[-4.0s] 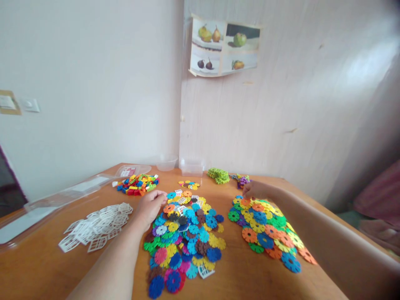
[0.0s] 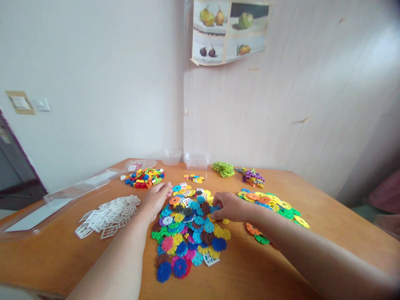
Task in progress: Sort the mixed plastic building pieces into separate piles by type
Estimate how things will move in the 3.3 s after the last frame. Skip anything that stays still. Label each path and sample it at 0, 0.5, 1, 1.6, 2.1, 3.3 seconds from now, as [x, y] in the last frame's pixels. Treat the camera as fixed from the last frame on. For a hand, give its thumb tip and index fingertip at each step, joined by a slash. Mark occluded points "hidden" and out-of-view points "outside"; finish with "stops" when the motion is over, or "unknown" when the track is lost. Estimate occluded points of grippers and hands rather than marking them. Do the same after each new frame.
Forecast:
large blue snowflake disc: [214, 210] [239, 191] [261, 200] [261, 200] [261, 200] hidden
small light blue snowflake disc: hidden [218, 205] [218, 205] [218, 205] [218, 205] [201, 177]
right hand: [214, 219]/[215, 208] [238, 186]/[244, 189] [261, 192]/[269, 196] [254, 190]/[260, 194] [225, 207]/[222, 203] [198, 174]/[200, 175]

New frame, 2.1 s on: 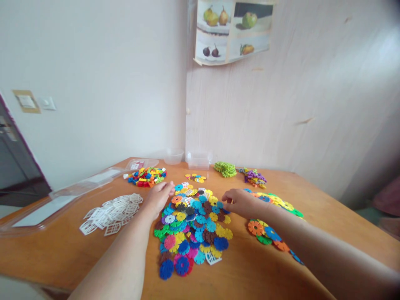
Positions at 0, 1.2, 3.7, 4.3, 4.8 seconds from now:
small light blue snowflake disc: [220, 205] [203, 176] [200, 178] stops
small dark blue snowflake disc: [226, 211] [226, 211] hidden hidden [207, 182]
small brown snowflake disc: hidden hidden [195, 196] [197, 194] [206, 175]
right hand: [227, 207]/[223, 202] [200, 174]/[202, 174] unknown

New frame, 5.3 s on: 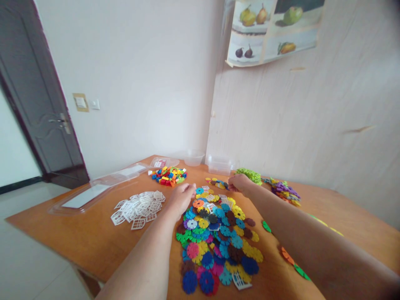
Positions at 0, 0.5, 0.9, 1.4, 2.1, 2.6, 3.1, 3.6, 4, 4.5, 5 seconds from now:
small building block: hidden [219, 201] [219, 196] [189, 175] [173, 171] hidden hidden hidden hidden hidden hidden
white window frame piece: [206, 188] [206, 188] [206, 188] [206, 188] [206, 188] [206, 188] [206, 188] [206, 190] [204, 193] [174, 194] [159, 196]
left hand: [196, 185]/[196, 191] [188, 180]/[191, 185] [166, 177]/[178, 180] [158, 180]/[170, 181] [159, 181]/[172, 182] [160, 179]/[173, 181] [161, 178]/[175, 180] [158, 177]/[173, 179] [140, 177]/[157, 176] [110, 188]/[129, 180] [123, 183]/[139, 177]
right hand: [224, 181]/[224, 183] [220, 203]/[223, 201] [221, 199]/[222, 199] [190, 177]/[191, 178] [176, 176]/[176, 175] [197, 180]/[198, 180] [211, 203]/[212, 196] [206, 190]/[209, 188] [203, 191]/[207, 188] [176, 194]/[176, 191] [196, 182]/[194, 182]

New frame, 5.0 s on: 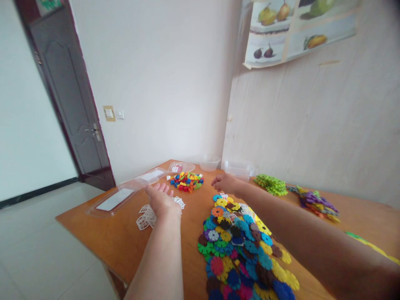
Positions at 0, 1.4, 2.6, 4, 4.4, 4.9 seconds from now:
large blue snowflake disc: [217, 198] hidden [228, 199] [368, 248] stops
large orange snowflake disc: [217, 212] [217, 212] [217, 212] [220, 209] [218, 209] [257, 222]
left hand: [147, 188]/[160, 182] [211, 187]/[211, 196] [215, 206]/[218, 204] [220, 210]/[214, 203] [213, 206]/[212, 197] [246, 216]/[243, 208]
right hand: [215, 189]/[212, 188] [225, 202]/[234, 204] [230, 199]/[233, 201] [361, 233]/[372, 243] [348, 225]/[356, 238] [308, 250]/[295, 231]

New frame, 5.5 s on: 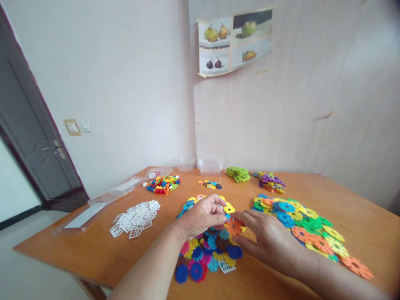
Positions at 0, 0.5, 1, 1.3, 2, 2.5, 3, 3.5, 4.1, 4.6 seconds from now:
large orange snowflake disc: [235, 226] [281, 204] [280, 207] [280, 207] [280, 207] [280, 207] [280, 207] [280, 207] [280, 207] hidden
large yellow snowflake disc: hidden hidden hidden hidden hidden hidden [192, 204] [192, 202] [191, 198] [203, 198]
left hand: [228, 219]/[225, 208] [180, 185]/[178, 187] [183, 193]/[184, 194] [190, 202]/[192, 199] [190, 205]/[192, 201] [190, 206]/[192, 200] [191, 204]/[192, 203] [195, 205]/[198, 200] [192, 193]/[192, 194] [203, 197]/[201, 194]
right hand: [238, 235]/[230, 217] [279, 204]/[280, 198] [279, 206]/[280, 196] [269, 206]/[265, 197] [268, 204]/[265, 199] [268, 204]/[264, 199] [268, 204]/[264, 199] [268, 204]/[263, 199] [267, 205]/[262, 199] [263, 208]/[256, 201]

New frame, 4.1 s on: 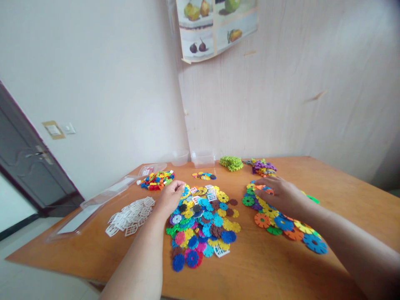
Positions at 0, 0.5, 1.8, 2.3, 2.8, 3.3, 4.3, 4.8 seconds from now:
large yellow snowflake disc: [185, 191] [196, 190] [286, 196] [288, 198] [289, 198] hidden hidden hidden
light blue snowflake disc: hidden hidden hidden hidden [187, 198] [195, 183] [257, 203] hidden
left hand: [185, 186]/[185, 187] [195, 189]/[195, 187] [180, 197]/[179, 194] [186, 193]/[182, 196] [191, 194]/[186, 194] [196, 185]/[194, 182] [252, 192]/[246, 189] [192, 196]/[190, 194]
right hand: [258, 191]/[253, 185] [254, 194]/[247, 188] [284, 198]/[283, 192] [290, 204]/[292, 198] [283, 197]/[282, 196] [282, 195]/[279, 194] [288, 194]/[288, 184] [284, 203]/[283, 190]

